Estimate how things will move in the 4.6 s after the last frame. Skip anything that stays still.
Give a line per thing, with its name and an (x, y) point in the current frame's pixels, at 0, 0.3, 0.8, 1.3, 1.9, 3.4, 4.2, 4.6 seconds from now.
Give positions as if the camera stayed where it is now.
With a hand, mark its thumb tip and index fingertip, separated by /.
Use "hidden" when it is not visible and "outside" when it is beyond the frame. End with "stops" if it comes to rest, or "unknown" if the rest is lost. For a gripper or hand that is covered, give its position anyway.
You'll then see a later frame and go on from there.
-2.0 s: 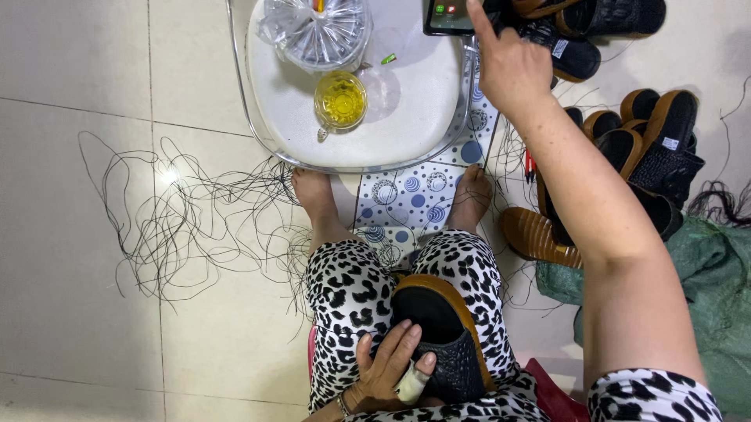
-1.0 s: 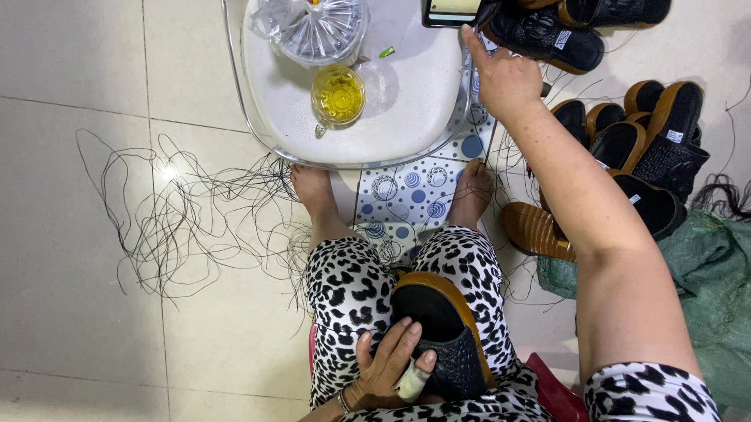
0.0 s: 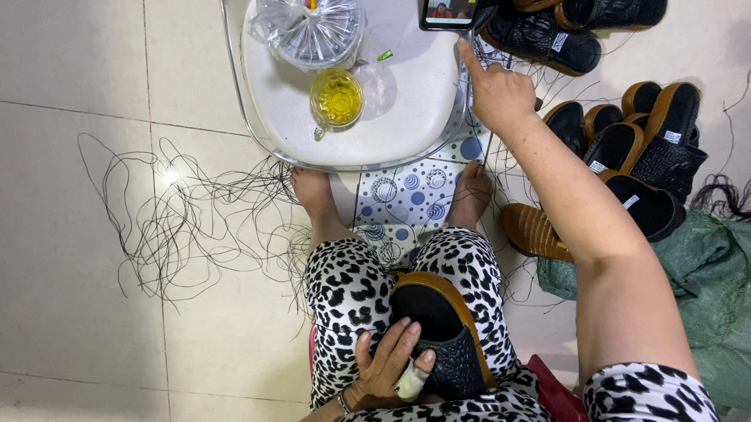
black slide sandal with tan sole: (445, 340) (444, 339) (443, 340) (443, 339) (442, 340) (442, 340) (443, 371) (444, 363)
stitching awl: hidden hidden hidden hidden (477, 11) (472, 34) (513, 280) (463, 400)
left hand: (431, 390)/(430, 352) (435, 403)/(430, 352) (421, 360)/(429, 353) (421, 359)/(430, 352) (424, 356)/(430, 353) (425, 353)/(427, 343) (432, 413)/(418, 356) (434, 395)/(409, 362)
right hand: (486, 91)/(463, 42) (487, 92)/(463, 41) (489, 37)/outside (489, 40)/outside (505, 25)/(496, 11) (498, 39)/outside (501, 292)/(497, 251) (455, 389)/(472, 362)

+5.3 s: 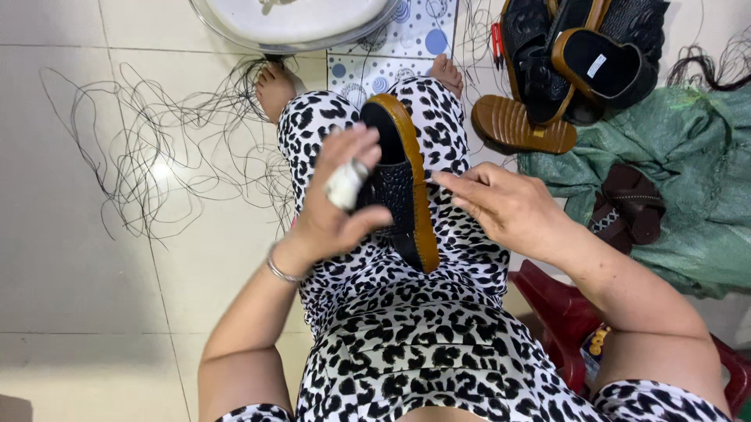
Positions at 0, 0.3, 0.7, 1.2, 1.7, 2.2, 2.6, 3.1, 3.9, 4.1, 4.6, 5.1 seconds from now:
stitching awl: (448, 185) (454, 187) (459, 185) (420, 173) (437, 186) (443, 192) (432, 195) (427, 192) (525, 216) (499, 189) (505, 200) hidden
black sewing thread: hidden hidden hidden hidden hidden hidden hidden hidden (461, 206) (454, 190) (454, 196) hidden
left hand: (397, 223)/(382, 147) (392, 146)/(399, 95) (404, 143)/(395, 102) (404, 136)/(390, 98) (393, 163)/(365, 175) (371, 173)/(341, 187) (369, 189)/(374, 187) (391, 175)/(380, 170) (387, 182)/(377, 184) (363, 165)/(346, 177) (334, 144)/(335, 122) (350, 192)/(347, 203)
right hand: (460, 200)/(438, 177) (454, 198)/(425, 179) (467, 198)/(424, 175) (416, 185)/(419, 163) (435, 196)/(434, 176) (438, 199)/(438, 184) (433, 205)/(433, 188) (424, 200)/(421, 173) (502, 230)/(489, 187) (485, 180)/(476, 192) (491, 200)/(475, 203) (453, 217)/(452, 219)

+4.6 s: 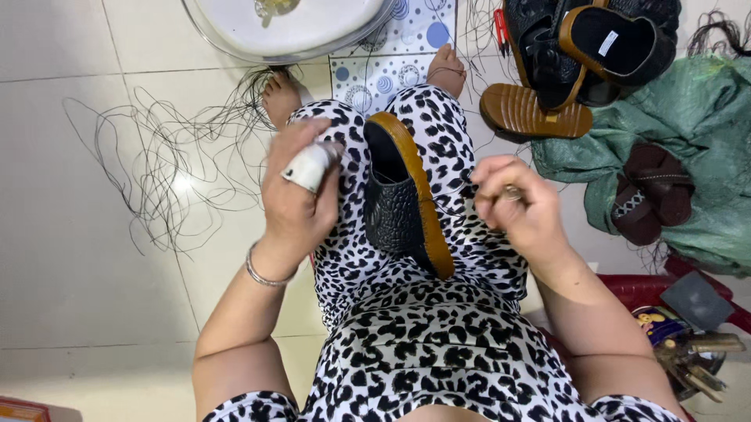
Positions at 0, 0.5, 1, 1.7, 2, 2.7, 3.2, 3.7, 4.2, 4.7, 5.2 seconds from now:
stitching awl: (512, 193) hidden hidden hidden (550, 123) (463, 190) (439, 186) (439, 197) (445, 191) (479, 192) (485, 192)
black sewing thread: (458, 193) hidden hidden hidden hidden (434, 187) hidden hidden hidden hidden hidden
left hand: (335, 151)/(334, 131) (356, 196)/(355, 207) (344, 243)/(355, 256) (224, 2)/(230, 53) (198, 98)/(185, 109) (406, 214)/(368, 204) (393, 184)/(377, 170) (396, 167)/(395, 171) (394, 174)/(407, 170) (406, 180)/(388, 175) (402, 182)/(403, 172)
right hand: (496, 194)/(482, 198) (460, 214)/(460, 215) (712, 61)/(702, 65) (493, 154)/(470, 220) (531, 127)/(552, 73) (475, 209)/(440, 183) (433, 192)/(433, 176) (432, 205)/(432, 181) (438, 200)/(429, 187) (485, 212)/(445, 182) (497, 230)/(463, 208)

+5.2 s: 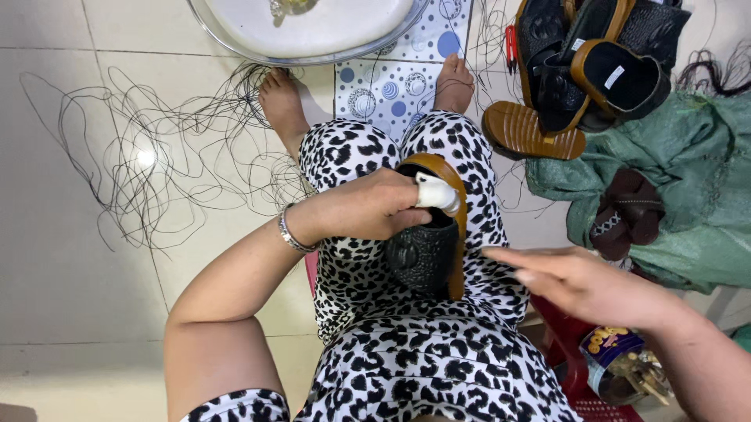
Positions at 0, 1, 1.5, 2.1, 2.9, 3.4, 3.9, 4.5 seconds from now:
stitching awl: (509, 241) (523, 244) (528, 259) (528, 253) hidden hidden (492, 259) hidden
black sewing thread: hidden (470, 235) (482, 248) (475, 247) hidden hidden (390, 209) (242, 167)
left hand: (426, 223)/(427, 213) (402, 182)/(402, 167) (378, 189)/(374, 179) (345, 184)/(339, 173) (317, 183)/(319, 171) (396, 232)/(383, 217) (412, 219)/(381, 214) (280, 174)/(262, 150)
right hand: (518, 279)/(481, 249) (504, 233)/(493, 242) (531, 238)/(522, 248) (496, 246)/(490, 258) (572, 165)/(572, 163) (537, 182)/(548, 158) (483, 259)/(456, 265) (532, 211)/(523, 179)

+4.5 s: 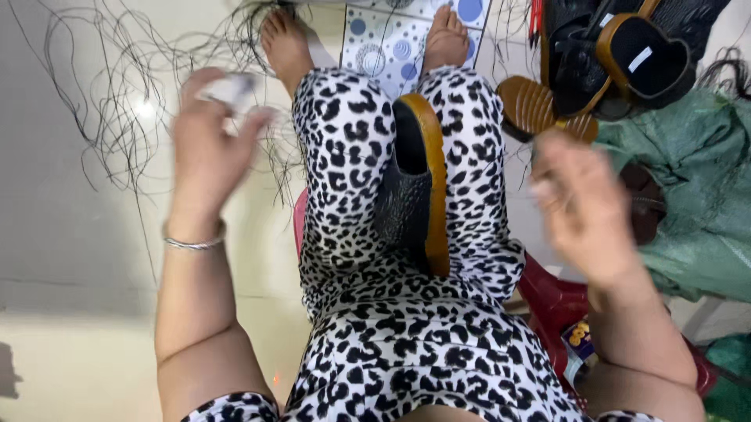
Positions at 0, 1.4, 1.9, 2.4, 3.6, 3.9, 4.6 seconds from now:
black slide sandal with tan sole: (413, 190) (422, 202) (435, 199) (427, 205) (419, 195) stops
stitching awl: hidden (462, 199) (474, 210) (469, 221) hidden hidden (596, 135)
left hand: (277, 113)/(259, 85) (448, 177)/(444, 130) (421, 206)/(422, 206) (421, 188)/(422, 188) (366, 202)/(355, 199) (401, 200)/(429, 198) outside/(228, 1)
right hand: (540, 184)/(536, 146) (453, 210)/(457, 179) (459, 218)/(463, 184) (455, 224)/(459, 195) (680, 121)/(665, 111) (661, 163)/(642, 146) (556, 137)/(561, 120)

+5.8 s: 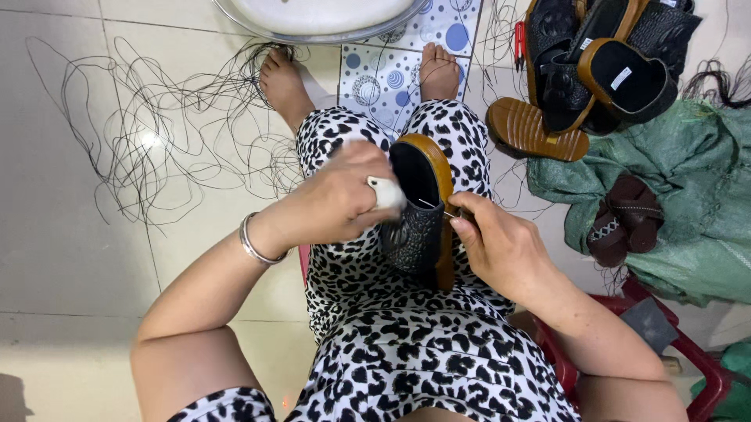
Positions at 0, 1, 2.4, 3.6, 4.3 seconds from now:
stitching awl: (460, 216) (462, 226) hidden hidden (490, 215)
left hand: (393, 210)/(388, 205) (415, 197)/(407, 198) (388, 226)/(373, 218) (272, 153)/(254, 132) (441, 196)/(402, 173)
right hand: (455, 222)/(454, 198) (447, 231)/(452, 206) (536, 186)/(539, 169) (544, 198)/(534, 160) (490, 236)/(453, 205)

